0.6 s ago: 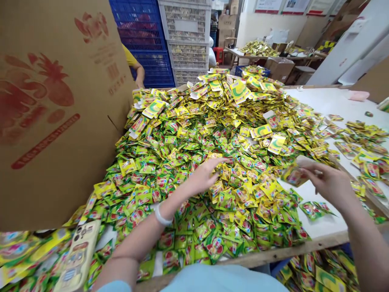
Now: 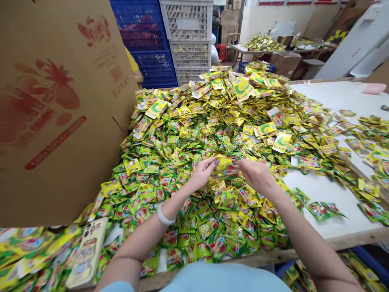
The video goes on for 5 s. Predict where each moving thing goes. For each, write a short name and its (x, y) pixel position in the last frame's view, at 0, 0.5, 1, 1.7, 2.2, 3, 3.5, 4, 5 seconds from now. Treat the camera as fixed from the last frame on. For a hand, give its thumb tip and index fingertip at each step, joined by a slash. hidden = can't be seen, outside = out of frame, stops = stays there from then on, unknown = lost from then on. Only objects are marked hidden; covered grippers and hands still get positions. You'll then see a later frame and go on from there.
small yellow-green candy box: (157, 109) (157, 109) (159, 109) (150, 123) (162, 135) (222, 200) (237, 289) outside hidden
small bunch of yellow and green candy packets: (225, 166) (231, 170) (243, 175) (231, 184) (227, 188) (224, 204) (267, 230) (255, 241) hidden
left hand: (219, 160)/(222, 164) (228, 166)/(231, 164) (158, 119)/(153, 111) (156, 117)/(155, 116) unknown
right hand: (242, 165)/(238, 168) (231, 173)/(227, 171) (244, 177)/(240, 176) (238, 190)/(232, 185) (230, 194)/(225, 189) (223, 214)/(213, 202) (268, 243)/(261, 233) (262, 259)/(250, 258) (340, 174)/(341, 169)

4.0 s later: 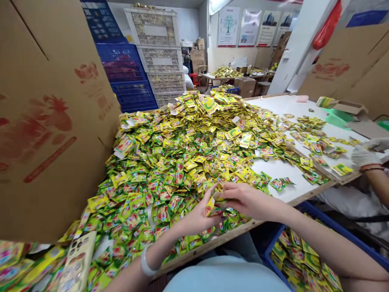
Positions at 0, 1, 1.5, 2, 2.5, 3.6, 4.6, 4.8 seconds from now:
small yellow-green candy box: hidden hidden hidden hidden hidden (226, 142) (203, 194) (203, 194)
small bunch of yellow and green candy packets: hidden hidden hidden hidden hidden hidden (248, 138) (214, 152)
left hand: (224, 220)/(216, 184) (200, 168)/(193, 158) (200, 170)/(194, 160) (199, 170)/(194, 159) (199, 170)/(194, 160) (198, 171)/(194, 161) (185, 155)/(183, 158) (189, 153)/(187, 157)
right hand: (224, 205)/(217, 207) (282, 155)/(283, 152) (275, 149)/(276, 140) (256, 138)/(256, 136) (260, 129)/(265, 122) (229, 149)/(226, 150) (247, 136)/(252, 138) (219, 147)/(221, 148)

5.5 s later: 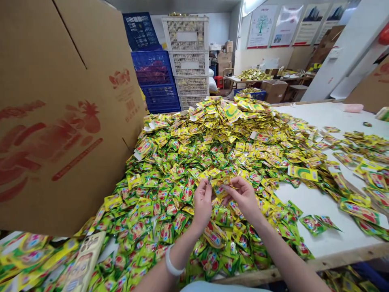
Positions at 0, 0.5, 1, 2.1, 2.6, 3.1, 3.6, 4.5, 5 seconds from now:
small yellow-green candy box: (214, 235) (214, 235) (216, 232) (226, 233) (237, 255) (326, 192) stops
small bunch of yellow and green candy packets: (219, 187) (222, 193) (229, 245) (230, 221) hidden hidden hidden hidden hidden
small bunch of yellow and green candy packets: hidden hidden hidden hidden hidden hidden (227, 212) (218, 199) (211, 196)
left hand: (212, 181)/(213, 184) (220, 192)/(219, 194) (205, 219)/(204, 223) (243, 255)/(235, 216) (253, 277)/(244, 221) (219, 218)/(220, 209) (222, 216)/(227, 203) (218, 205)/(218, 189) (210, 201)/(209, 189)
right hand: (224, 186)/(229, 186) (223, 201)/(221, 192) (223, 249)/(224, 250) (239, 233)/(234, 236) (246, 263)/(244, 272) (250, 202)/(257, 198) (237, 212)/(235, 213) (270, 168)/(267, 170) (255, 130)/(256, 130)

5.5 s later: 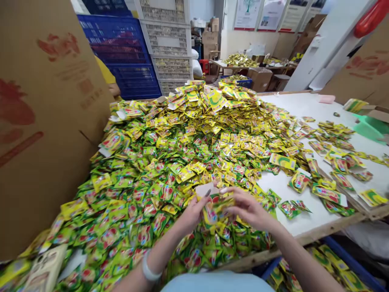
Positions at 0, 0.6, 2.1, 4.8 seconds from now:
small yellow-green candy box: (209, 204) (208, 217) (306, 174) hidden
left hand: (211, 193)/(217, 187) (225, 236)/(213, 190) (209, 229)/(209, 200) unknown

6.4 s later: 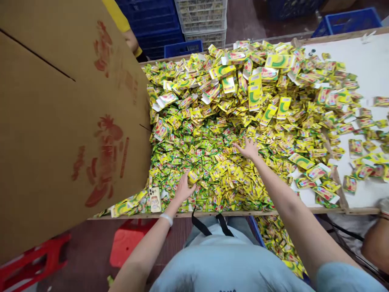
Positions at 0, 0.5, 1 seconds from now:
yellow candy box with green swirl: (192, 178) (167, 183) hidden
left hand: (194, 183)/(189, 170) (175, 184)/(167, 177) (178, 184)/(184, 183)
right hand: (235, 147)/(244, 142) (213, 180)/(215, 171) (213, 176)/(217, 163)

